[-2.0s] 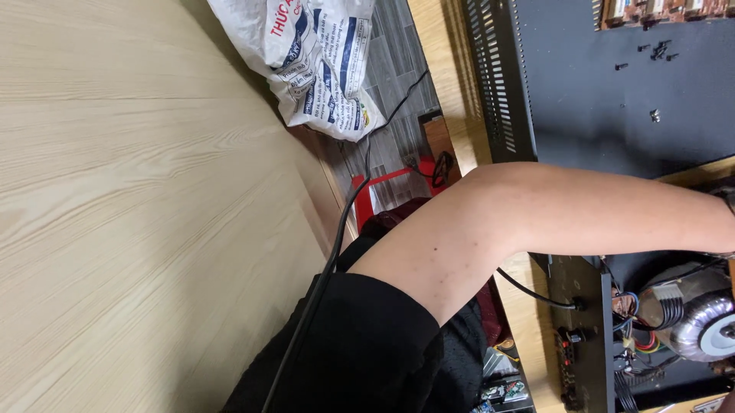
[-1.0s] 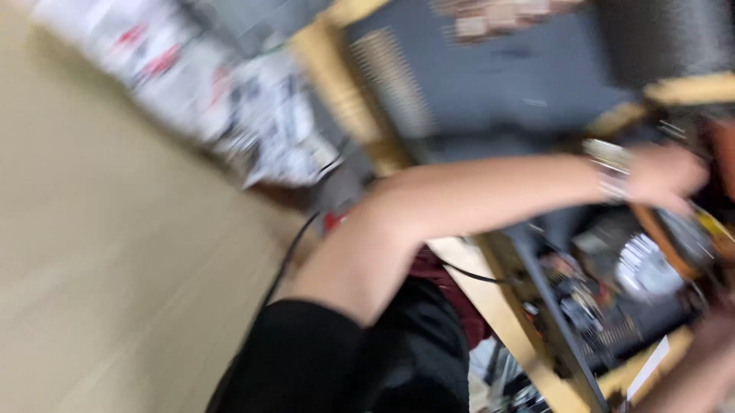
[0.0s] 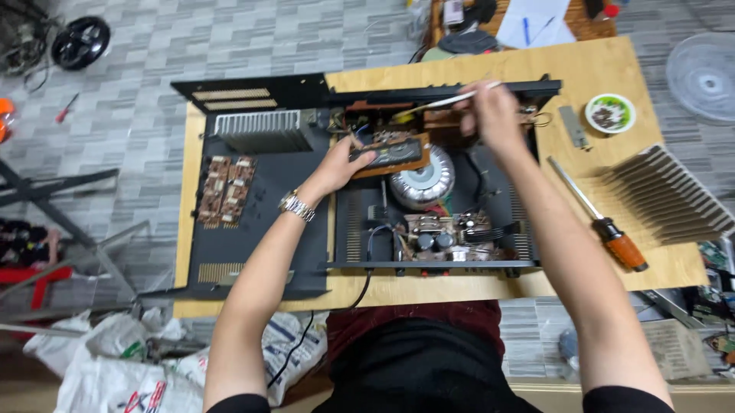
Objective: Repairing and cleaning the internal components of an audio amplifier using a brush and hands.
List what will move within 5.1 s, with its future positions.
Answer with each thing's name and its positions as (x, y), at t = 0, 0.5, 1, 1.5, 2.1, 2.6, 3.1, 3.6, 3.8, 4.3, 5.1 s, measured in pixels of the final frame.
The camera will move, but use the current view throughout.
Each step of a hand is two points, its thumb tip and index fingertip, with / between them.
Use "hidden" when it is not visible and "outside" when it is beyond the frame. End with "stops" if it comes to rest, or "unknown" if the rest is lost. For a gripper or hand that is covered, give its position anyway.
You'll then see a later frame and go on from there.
white-handled brush with yellow bristles: (446, 102) (445, 116) (444, 123) (441, 122) (439, 116) (409, 117) (414, 125) (430, 120) (408, 131) (426, 128) (403, 125)
brown circuit board with dark display: (392, 155) (393, 163) (395, 163) (393, 163) (391, 167) (393, 166) (398, 168) stops
left hand: (374, 156)/(362, 153) (381, 161)/(367, 155) (382, 164)/(369, 157) (384, 162)/(371, 158) (352, 138)/(362, 142) (357, 139)/(362, 138) (371, 151)/(364, 144) stops
right hand: (480, 84)/(462, 96) (479, 96)/(459, 106) (483, 93)/(463, 106) (480, 94)/(460, 106) (469, 104)/(457, 116) (428, 95)/(416, 105) (430, 107)/(419, 118) (439, 101)/(432, 113) (422, 113)/(416, 121) (423, 116)/(420, 124) (423, 109)/(411, 119)

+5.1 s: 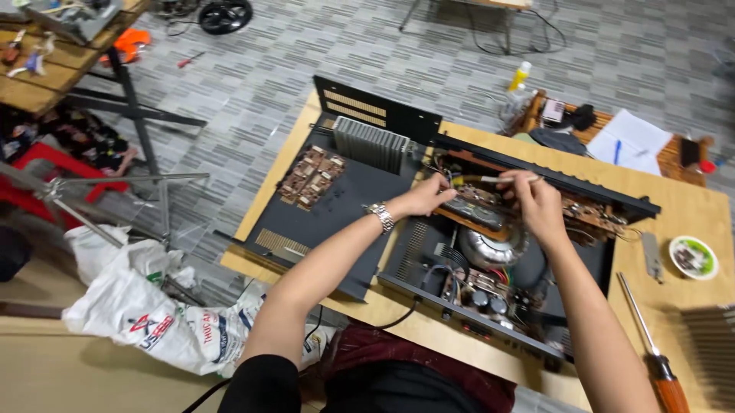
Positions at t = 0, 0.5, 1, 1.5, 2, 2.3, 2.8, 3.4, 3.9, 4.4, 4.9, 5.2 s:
white-handled brush with yellow bristles: (496, 179) (497, 179) (499, 182) (502, 180) (501, 182) (525, 178) (522, 178) (518, 181) (498, 183) (497, 184) (498, 179) (502, 174)
right hand: (521, 172)/(505, 177) (519, 175)/(503, 177) (521, 175)/(503, 182) (527, 170)/(505, 178) (534, 171)/(509, 179) (561, 166)/(532, 174) (552, 166)/(526, 176) (550, 166)/(524, 177) (526, 174)/(500, 177) (515, 173)/(497, 182) (524, 172)/(500, 175) (530, 170)/(509, 170)

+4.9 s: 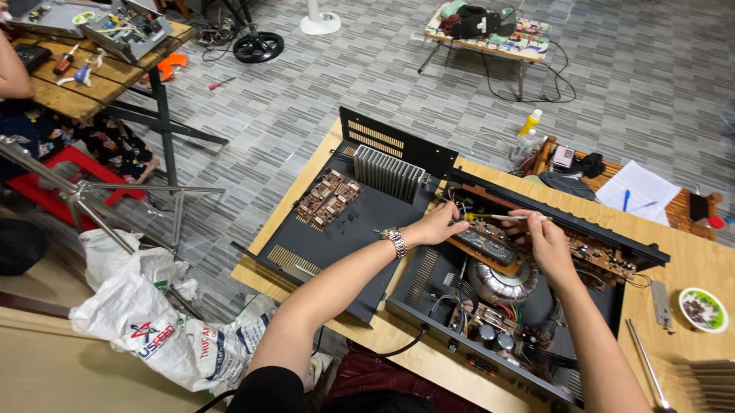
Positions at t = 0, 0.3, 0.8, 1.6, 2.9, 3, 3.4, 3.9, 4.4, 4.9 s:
left hand: (469, 229)/(457, 220) (467, 227)/(457, 221) (466, 226)/(458, 222) (467, 227)/(456, 220) (466, 226)/(456, 219) (466, 225)/(456, 219) (467, 226)/(457, 219) (468, 225)/(458, 216) (469, 225)/(457, 205) (469, 226)/(457, 204)
right hand: (533, 212)/(510, 213) (539, 210)/(518, 209) (540, 210)/(519, 210) (536, 211)/(516, 215) (525, 213)/(509, 218) (526, 214)/(509, 219) (531, 213)/(512, 217) (529, 213)/(512, 212) (518, 217)/(503, 213) (517, 220)/(502, 217)

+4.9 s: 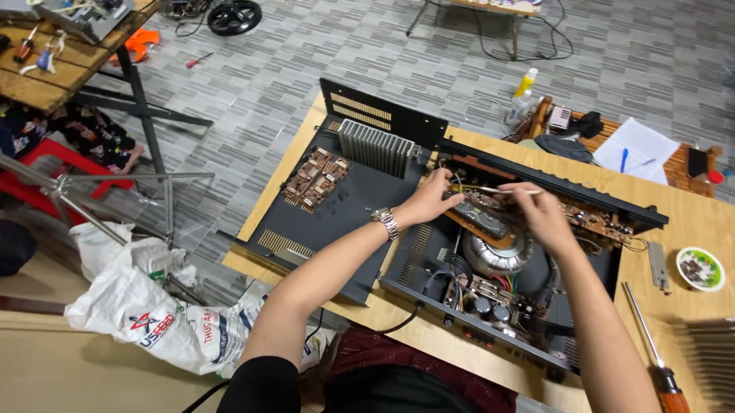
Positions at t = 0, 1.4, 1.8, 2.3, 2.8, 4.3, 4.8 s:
white-handled brush with yellow bristles: (496, 190) (517, 192) (515, 193) (520, 191) (518, 190) (499, 192) (558, 176)
right hand: (513, 190)/(498, 187) (539, 178)/(515, 186) (534, 180)/(511, 188) (540, 178)/(517, 186) (537, 179)/(516, 188) (517, 188)/(497, 189) (586, 162)/(566, 169)

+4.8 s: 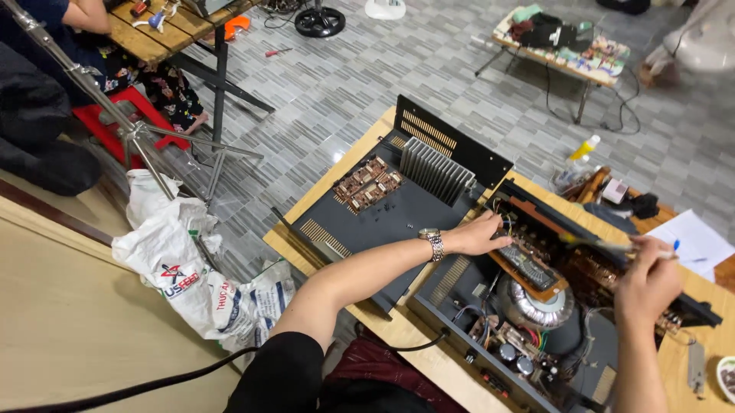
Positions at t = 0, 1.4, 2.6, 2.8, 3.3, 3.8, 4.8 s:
white-handled brush with yellow bristles: (618, 247) (599, 244) (574, 253) (563, 247) stops
right hand: (653, 240)/(628, 242) (639, 242)/(611, 244) (605, 247)/(584, 250) (592, 245)/(575, 247) (601, 244)/(580, 247) stops

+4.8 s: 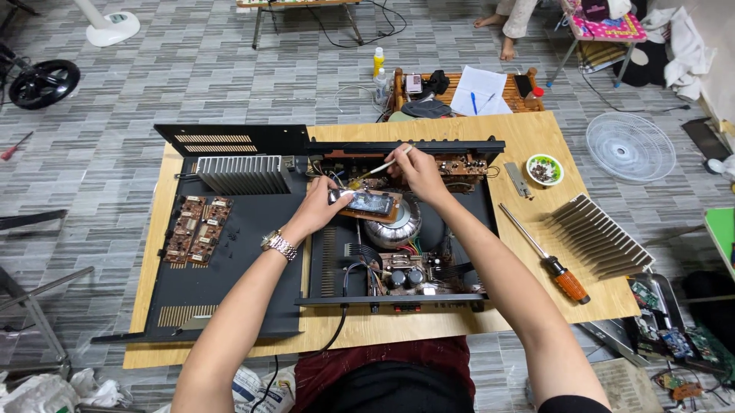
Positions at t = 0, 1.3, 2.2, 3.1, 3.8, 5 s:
white-handled brush with yellow bristles: (381, 168) (392, 162) (389, 163) (401, 159) (389, 159) (387, 170)
right hand: (397, 148)/(389, 160) (405, 145)/(396, 157) (403, 146)/(395, 159) (412, 137)/(403, 153) (408, 141)/(396, 155) (406, 144)/(394, 159)

